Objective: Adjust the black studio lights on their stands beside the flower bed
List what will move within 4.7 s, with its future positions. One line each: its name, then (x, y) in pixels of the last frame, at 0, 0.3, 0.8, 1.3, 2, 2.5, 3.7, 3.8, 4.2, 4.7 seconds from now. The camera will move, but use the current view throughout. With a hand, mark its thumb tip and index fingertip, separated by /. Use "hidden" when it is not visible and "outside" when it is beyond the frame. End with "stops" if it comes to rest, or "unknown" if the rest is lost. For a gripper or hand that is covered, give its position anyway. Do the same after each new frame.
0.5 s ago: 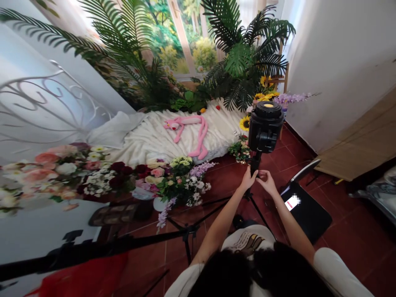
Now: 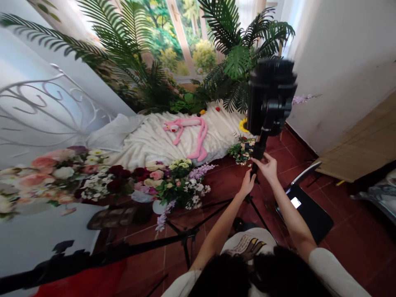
black boxy LED studio light: (271, 97) (279, 66) (277, 69) (278, 70) (264, 104) stops
left hand: (255, 175)/(254, 169) (255, 173)/(254, 169) (254, 174)/(254, 169) (255, 175)/(255, 170) (164, 207)/(175, 202) (91, 277)/(101, 267) (98, 260)/(93, 257) unknown
right hand: (254, 159)/(255, 154) (256, 149)/(260, 141) (258, 183)/(261, 179) (259, 185)/(260, 181) (204, 198)/(201, 199) (135, 229)/(135, 230) (46, 285)/(59, 273) outside/(3, 286) (46, 258)/(37, 258) (95, 240)/(104, 231)

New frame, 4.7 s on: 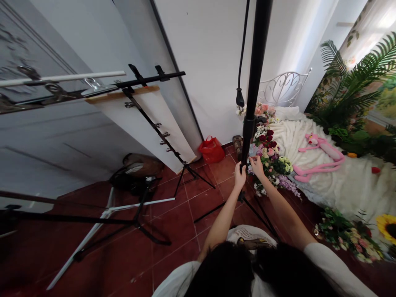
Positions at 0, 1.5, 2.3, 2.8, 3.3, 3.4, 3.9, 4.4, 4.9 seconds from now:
left hand: (244, 166)/(244, 163) (345, 267)/(344, 268) outside outside outside outside outside (314, 225)/(315, 227) (250, 173)/(252, 177)
right hand: (251, 159)/(252, 159) outside outside outside outside outside outside (321, 265)/(324, 270) (274, 199)/(274, 199)

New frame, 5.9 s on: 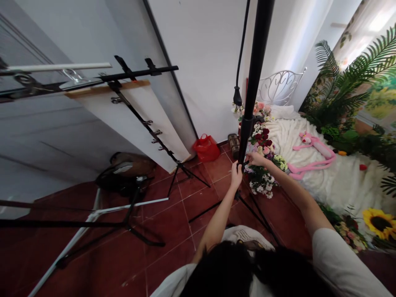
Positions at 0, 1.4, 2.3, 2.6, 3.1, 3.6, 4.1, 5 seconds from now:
left hand: (239, 165)/(240, 161) (240, 168)/(241, 162) (240, 168)/(240, 162) (236, 180)/(237, 176) (282, 225)/(280, 230) (356, 294)/(359, 292) (356, 294)/(355, 293) (358, 295)/(360, 292)
right hand: (248, 165)/(247, 162) (240, 165)/(243, 156) (247, 161)/(248, 164) (273, 199)/(272, 198) (320, 282)/(317, 279) outside outside outside

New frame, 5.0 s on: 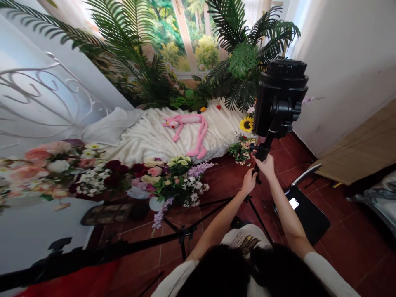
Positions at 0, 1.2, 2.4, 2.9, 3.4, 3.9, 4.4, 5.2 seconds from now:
left hand: (256, 173)/(256, 170) (232, 179)/(235, 178) (98, 274)/(96, 266) (95, 261)/(92, 253) (96, 260)/(91, 253) (92, 261)/(91, 252) (94, 259)/(93, 251) (148, 245)/(149, 242)
right hand: (253, 156)/(254, 152) (248, 189)/(248, 188) (114, 231)/(118, 230) unknown

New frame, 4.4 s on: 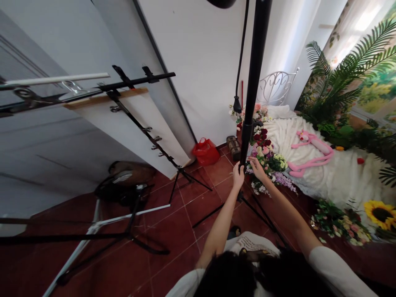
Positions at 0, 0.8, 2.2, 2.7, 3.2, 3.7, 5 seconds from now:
left hand: (241, 166)/(241, 162) (246, 185)/(245, 184) (366, 280)/(364, 281) (364, 280)/(363, 277) (366, 288)/(365, 278) (352, 278)/(356, 278) (273, 189)/(274, 190)
right hand: (250, 162)/(248, 159) (266, 189)/(266, 190) (362, 293)/(352, 288) (393, 295)/outside outside (367, 281)/(372, 280) (289, 207)/(287, 205)

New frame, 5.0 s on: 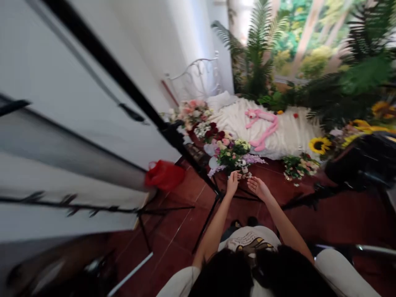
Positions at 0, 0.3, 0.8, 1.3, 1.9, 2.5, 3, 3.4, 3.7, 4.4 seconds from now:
black dome reflector studio lamp: hidden hidden outside outside (43, 10) (78, 44) (74, 42) (81, 42) hidden hidden
left hand: (236, 173)/(239, 172) (206, 182)/(212, 180) (197, 171)/(194, 166) (197, 169)/(196, 165) (197, 169)/(196, 165) (198, 170)/(195, 165) (198, 170)/(195, 165) (203, 179)/(199, 175) (228, 180)/(227, 178) (307, 198)/(309, 194)
right hand: (255, 179)/(253, 179) (225, 181)/(223, 181) (204, 160)/(202, 160) (201, 159)/(197, 156) (165, 144)/(167, 129) (193, 167)/(193, 159) unknown

